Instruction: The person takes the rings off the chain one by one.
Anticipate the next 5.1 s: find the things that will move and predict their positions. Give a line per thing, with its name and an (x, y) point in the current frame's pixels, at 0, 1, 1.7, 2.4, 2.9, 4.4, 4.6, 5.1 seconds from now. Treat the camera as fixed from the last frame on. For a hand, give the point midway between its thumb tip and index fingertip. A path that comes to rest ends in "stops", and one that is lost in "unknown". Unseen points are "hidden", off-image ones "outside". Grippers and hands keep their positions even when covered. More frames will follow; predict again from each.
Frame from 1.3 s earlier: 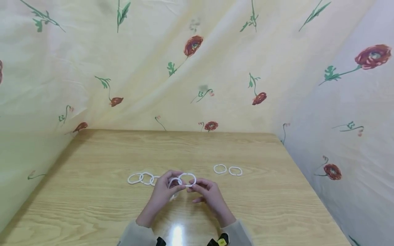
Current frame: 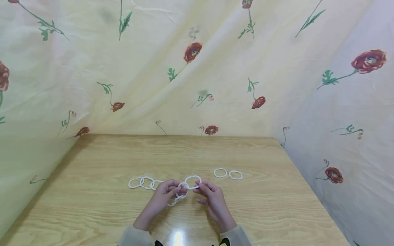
white plastic ring: (193, 182) (190, 192) (191, 193) (195, 187) (199, 182) (207, 174) stops
right hand: (204, 184) (198, 189) (200, 189) (205, 185) (209, 183) (218, 175) (219, 176) (221, 175)

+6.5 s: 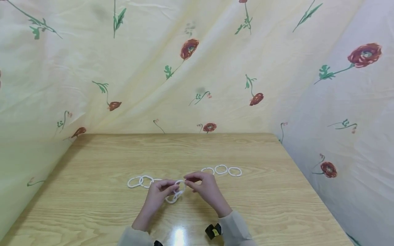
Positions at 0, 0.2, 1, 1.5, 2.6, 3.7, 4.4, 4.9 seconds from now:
white plastic ring: (180, 186) (181, 186) (183, 183) (185, 178) (185, 177) (186, 176) (187, 174) (188, 172)
white plastic ring: (179, 195) (179, 195) (177, 192) (182, 186) stops
right hand: (190, 181) (189, 183) (193, 180) (195, 176) (197, 180) (197, 179) (198, 178) (199, 176)

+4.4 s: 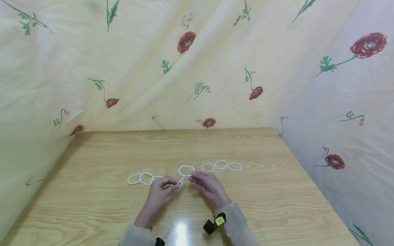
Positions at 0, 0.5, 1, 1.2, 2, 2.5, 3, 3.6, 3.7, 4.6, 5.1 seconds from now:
right hand: (198, 174) (199, 172) (200, 171) (200, 171) (202, 171) (202, 174) (201, 176) (204, 176) (204, 176) (206, 172) (206, 171)

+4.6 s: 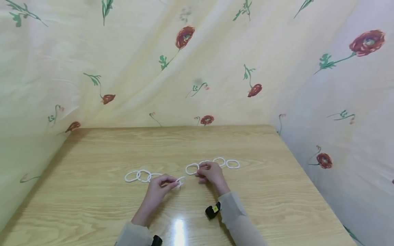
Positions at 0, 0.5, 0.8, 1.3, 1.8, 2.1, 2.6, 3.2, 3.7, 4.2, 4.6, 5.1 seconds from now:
white plastic ring chain: (152, 177) (152, 177) (152, 177) (152, 177) (153, 177) (153, 177) (153, 178) (154, 178) (154, 179) (156, 180) (158, 181) (161, 182)
white plastic ring: (180, 180) (180, 180) (180, 181) (181, 181) (181, 181) (181, 181) (182, 181) (181, 178) (181, 177) (182, 173) (183, 170) (185, 167)
right hand: (204, 170) (204, 169) (201, 168) (191, 173) (189, 177) (189, 178) (189, 181) (191, 176) (191, 174) (193, 170) (194, 168) (196, 165)

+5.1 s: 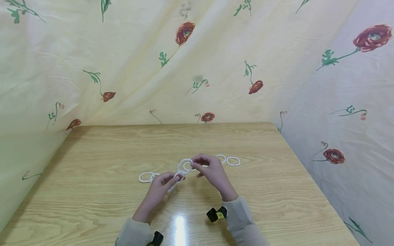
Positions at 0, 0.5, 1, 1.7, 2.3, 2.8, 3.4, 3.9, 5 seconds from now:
white plastic ring chain: (161, 180) (167, 181) (171, 182) stops

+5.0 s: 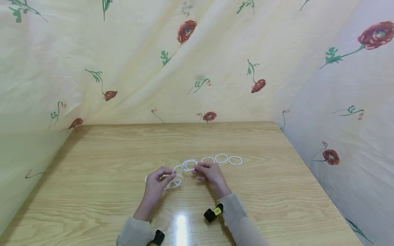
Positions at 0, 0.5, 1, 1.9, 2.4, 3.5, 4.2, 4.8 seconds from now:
white plastic ring: (190, 165) (180, 166) stops
right hand: (200, 167) (191, 167) (190, 166) (191, 167) (193, 166) (192, 166) (188, 165) (188, 167)

